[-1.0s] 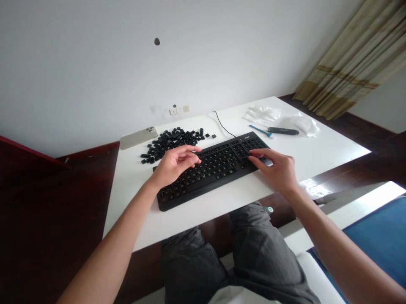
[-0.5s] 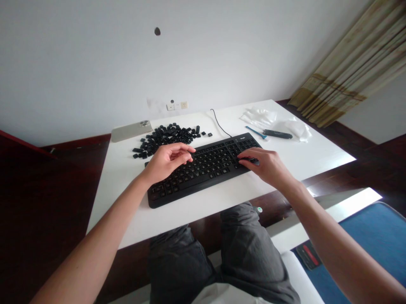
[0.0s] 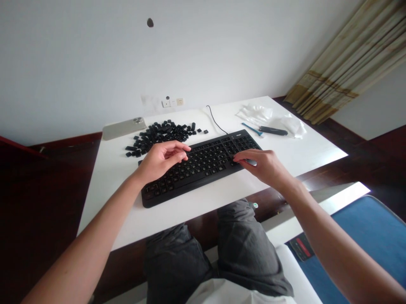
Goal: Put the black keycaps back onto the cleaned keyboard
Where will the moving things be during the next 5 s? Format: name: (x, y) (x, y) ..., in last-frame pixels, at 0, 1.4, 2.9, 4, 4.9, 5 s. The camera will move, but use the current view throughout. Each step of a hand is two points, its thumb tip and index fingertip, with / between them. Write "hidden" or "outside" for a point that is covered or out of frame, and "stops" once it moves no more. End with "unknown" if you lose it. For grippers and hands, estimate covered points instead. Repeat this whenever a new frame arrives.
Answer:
left hand: (188, 155)/(191, 152) (189, 155)/(189, 152) (187, 154)/(189, 151) (136, 123)/(140, 128) (140, 143)/(142, 142) (141, 144)/(143, 143)
right hand: (241, 160)/(233, 160) (241, 156)/(236, 152) (254, 125)/(246, 124) (242, 82)/(227, 103) (206, 125)/(203, 126) (206, 126)/(203, 127)

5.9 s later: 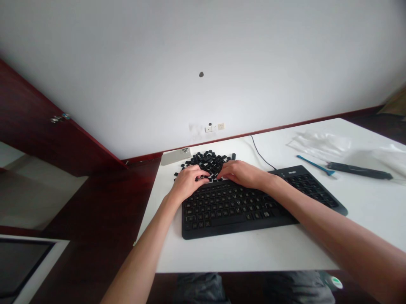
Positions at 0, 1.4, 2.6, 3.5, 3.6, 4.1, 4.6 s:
black keycap: hidden (193, 162) (196, 164) (205, 169) (206, 171) (211, 177) (215, 176)
left hand: (208, 180)/(210, 177) (193, 161)/(193, 160) (196, 164)/(196, 161) (204, 169)/(203, 167) (206, 171)/(205, 169) (213, 175)/(211, 175) (205, 171)/(204, 171)
right hand: (225, 175)/(217, 181) (228, 161)/(223, 163) (228, 166)/(226, 170) (217, 179)/(216, 173) (217, 180)/(215, 173) (213, 184)/(215, 179) (218, 178)/(217, 174)

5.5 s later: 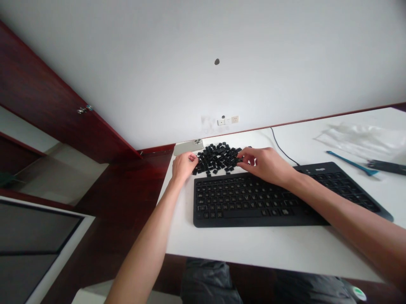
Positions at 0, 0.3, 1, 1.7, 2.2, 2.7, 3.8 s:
pile of black keycaps: (218, 158) (218, 158) (218, 158) (216, 154) (216, 157) (226, 161) (226, 161)
left hand: (197, 160)/(197, 160) (198, 155)/(197, 157) (214, 166)/(215, 161) (215, 159)/(217, 158) (212, 152)/(213, 151) (212, 158)/(214, 154) (220, 160)/(218, 145)
right hand: (239, 164)/(238, 160) (248, 159)/(247, 156) (248, 161)/(243, 156) (229, 162)/(226, 156) (238, 158)/(233, 159) (239, 159)/(236, 161) (220, 158)/(217, 160)

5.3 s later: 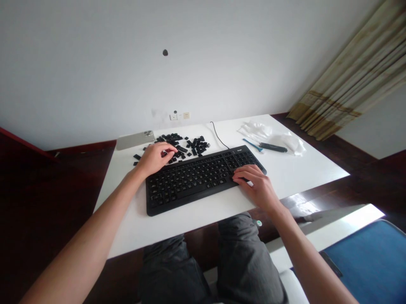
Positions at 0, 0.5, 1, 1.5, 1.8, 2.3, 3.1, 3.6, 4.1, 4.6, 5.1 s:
left hand: (175, 152)/(178, 153) (175, 152)/(178, 153) (176, 153)/(179, 154) (176, 153)/(179, 154) (177, 153)/(180, 155) (180, 155)/(182, 156) (229, 171)/(230, 172) (234, 184)/(236, 177) stops
right hand: (236, 178)/(233, 181) (239, 176)/(239, 172) (241, 175)/(235, 170) (238, 178)/(233, 179) (237, 179)/(233, 181) (238, 179)/(232, 180) (237, 123)/(233, 122) (231, 129)/(226, 130) (229, 131)/(225, 131) stops

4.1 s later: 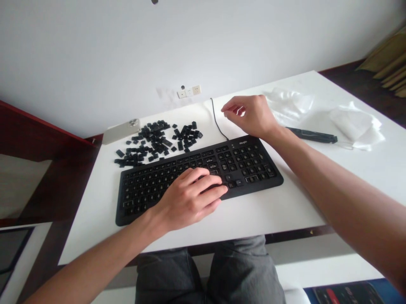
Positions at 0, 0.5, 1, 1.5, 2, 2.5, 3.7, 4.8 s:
left hand: (218, 197)/(227, 190) (217, 196)/(227, 189) (221, 195)/(229, 188) (224, 187)/(226, 190) (224, 189)/(224, 192) (173, 145)/(169, 153) (104, 129)/(99, 144) (128, 149)/(127, 150)
right hand: (227, 113)/(222, 113) (226, 115)/(221, 114) (225, 116)/(220, 116) (221, 120)/(217, 119) (221, 120)/(217, 120) (226, 109)/(223, 108) (221, 190)/(214, 177) (164, 160)/(165, 159)

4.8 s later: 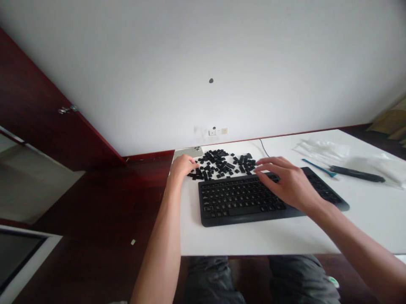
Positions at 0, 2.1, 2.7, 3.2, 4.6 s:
black keycap: hidden (219, 160) (227, 151) hidden hidden
left hand: (199, 166)/(196, 166) (217, 160)/(215, 161) (215, 164)/(213, 165) (222, 170)/(221, 170) (218, 170)/(221, 169)
right hand: (259, 172)/(254, 172) (218, 157)/(218, 161) (226, 152)/(227, 152) (240, 162)/(236, 162) (237, 165)/(235, 168)

